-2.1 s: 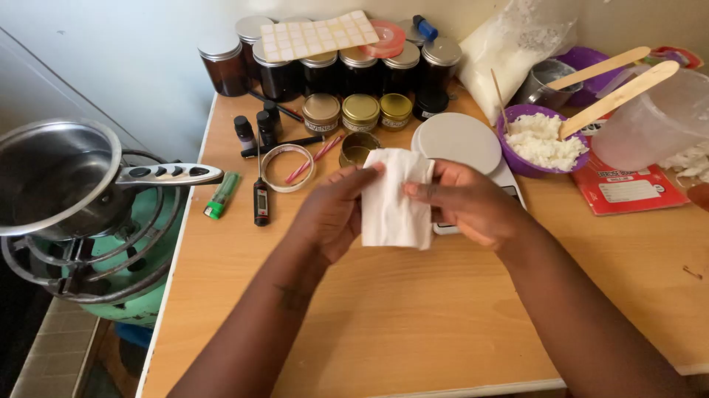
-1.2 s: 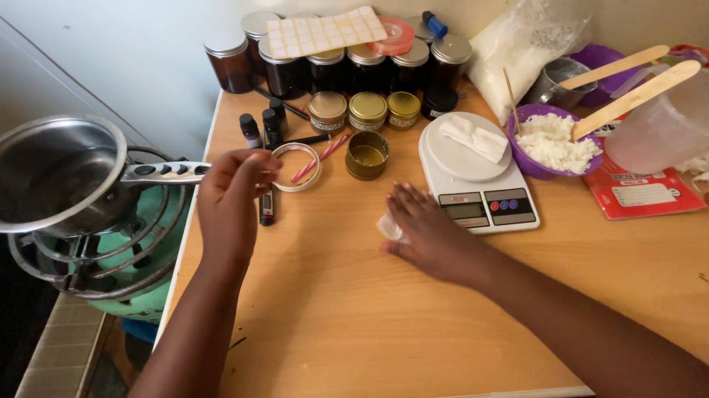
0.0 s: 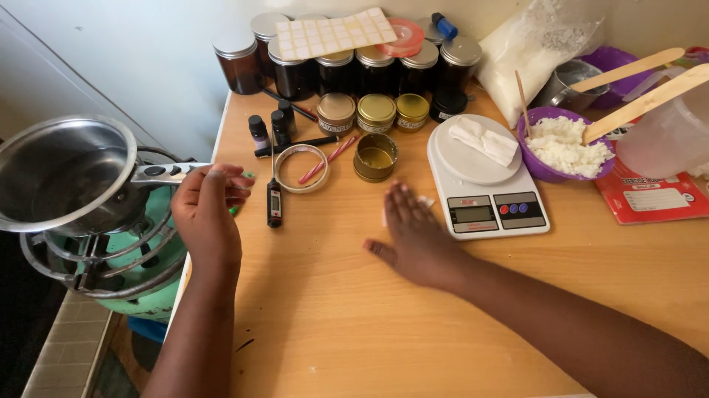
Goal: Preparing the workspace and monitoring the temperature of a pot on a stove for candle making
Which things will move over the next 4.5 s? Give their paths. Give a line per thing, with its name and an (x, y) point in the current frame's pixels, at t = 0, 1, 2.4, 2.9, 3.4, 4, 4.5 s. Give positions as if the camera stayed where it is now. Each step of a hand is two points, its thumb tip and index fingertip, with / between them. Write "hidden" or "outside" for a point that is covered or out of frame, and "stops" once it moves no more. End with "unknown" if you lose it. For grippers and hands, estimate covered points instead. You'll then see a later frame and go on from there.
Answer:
crumpled white wipe: (408, 210) (260, 321) (573, 219) (582, 209) (590, 198) stops
left hand: (220, 175)/(239, 175) (163, 168)/(186, 164) (238, 176)/(258, 182) (244, 174)/(265, 184) (247, 177)/(267, 184) (222, 188)/(219, 186) (154, 168)/(162, 177)
right hand: (364, 241)/(388, 190) (244, 389)/(220, 368) (565, 238)/(574, 199) (567, 244)/(564, 205) (559, 204)/(570, 196) (431, 238)/(423, 236) (226, 204)/(216, 166)

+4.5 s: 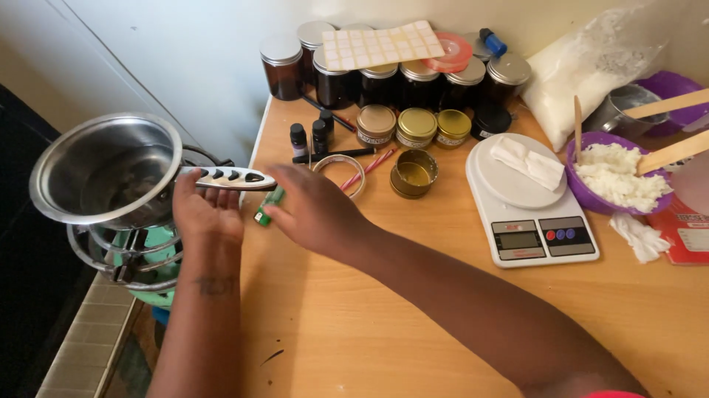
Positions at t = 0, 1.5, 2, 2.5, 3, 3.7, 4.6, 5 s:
steel saucepan: (109, 172) (396, 234) (450, 228) (458, 222) stops
green lighter: (269, 206) (269, 206) (277, 195) (251, 172) (214, 172) (180, 171) hidden hidden
right hand: (268, 210)/(262, 172) (551, 295)/(558, 267) (586, 298)/(599, 272) (540, 294)/(564, 218) (249, 197)/(231, 184) (153, 166)/(200, 193) (161, 191)/(173, 204) (157, 174)/(179, 206)

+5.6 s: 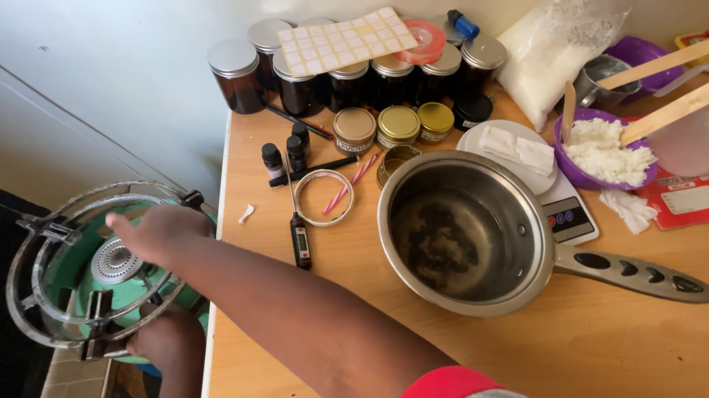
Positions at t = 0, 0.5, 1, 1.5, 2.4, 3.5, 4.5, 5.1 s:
steel saucepan: (465, 232) (465, 232) (465, 232) (465, 232) (465, 232) (341, 188) (55, 221) (63, 242)
green lighter: hidden hidden (269, 337) (384, 362) (376, 322) hidden (372, 229) (372, 229)
left hand: (171, 315)/(160, 313) (169, 318)/(166, 320) (196, 322)/(155, 324) (329, 365)/(328, 340) (377, 347)/(374, 322) (544, 376)/(498, 288) (191, 188)/(194, 197) (171, 195)/(180, 189)
right hand: (105, 213)/(151, 245) (123, 187)/(143, 240) (279, 352)/(293, 345) (390, 378)/(389, 337) (568, 321)/(541, 302) (510, 207)/(539, 199) (207, 208)/(211, 200) (198, 210)/(198, 206)

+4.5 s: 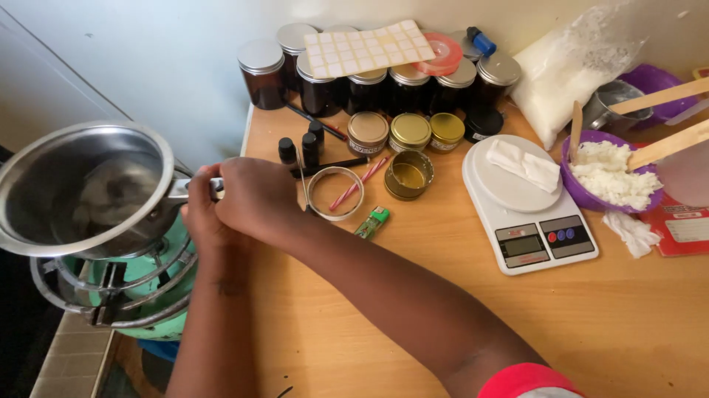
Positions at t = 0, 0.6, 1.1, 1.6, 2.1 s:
steel saucepan: (84, 192) (88, 213) (87, 208) stops
black probe thermometer: (313, 224) (313, 224) (313, 224) (313, 224) (315, 187)
left hand: (209, 174)/(210, 183) (190, 180)/(198, 175) (201, 182)/(200, 179) (200, 184)/(196, 181) (196, 184)/(193, 186)
right hand: (223, 193)/(226, 187) (214, 194)/(214, 191) (213, 192)/(217, 191) (259, 248)/(253, 235) (319, 232)/(325, 208)

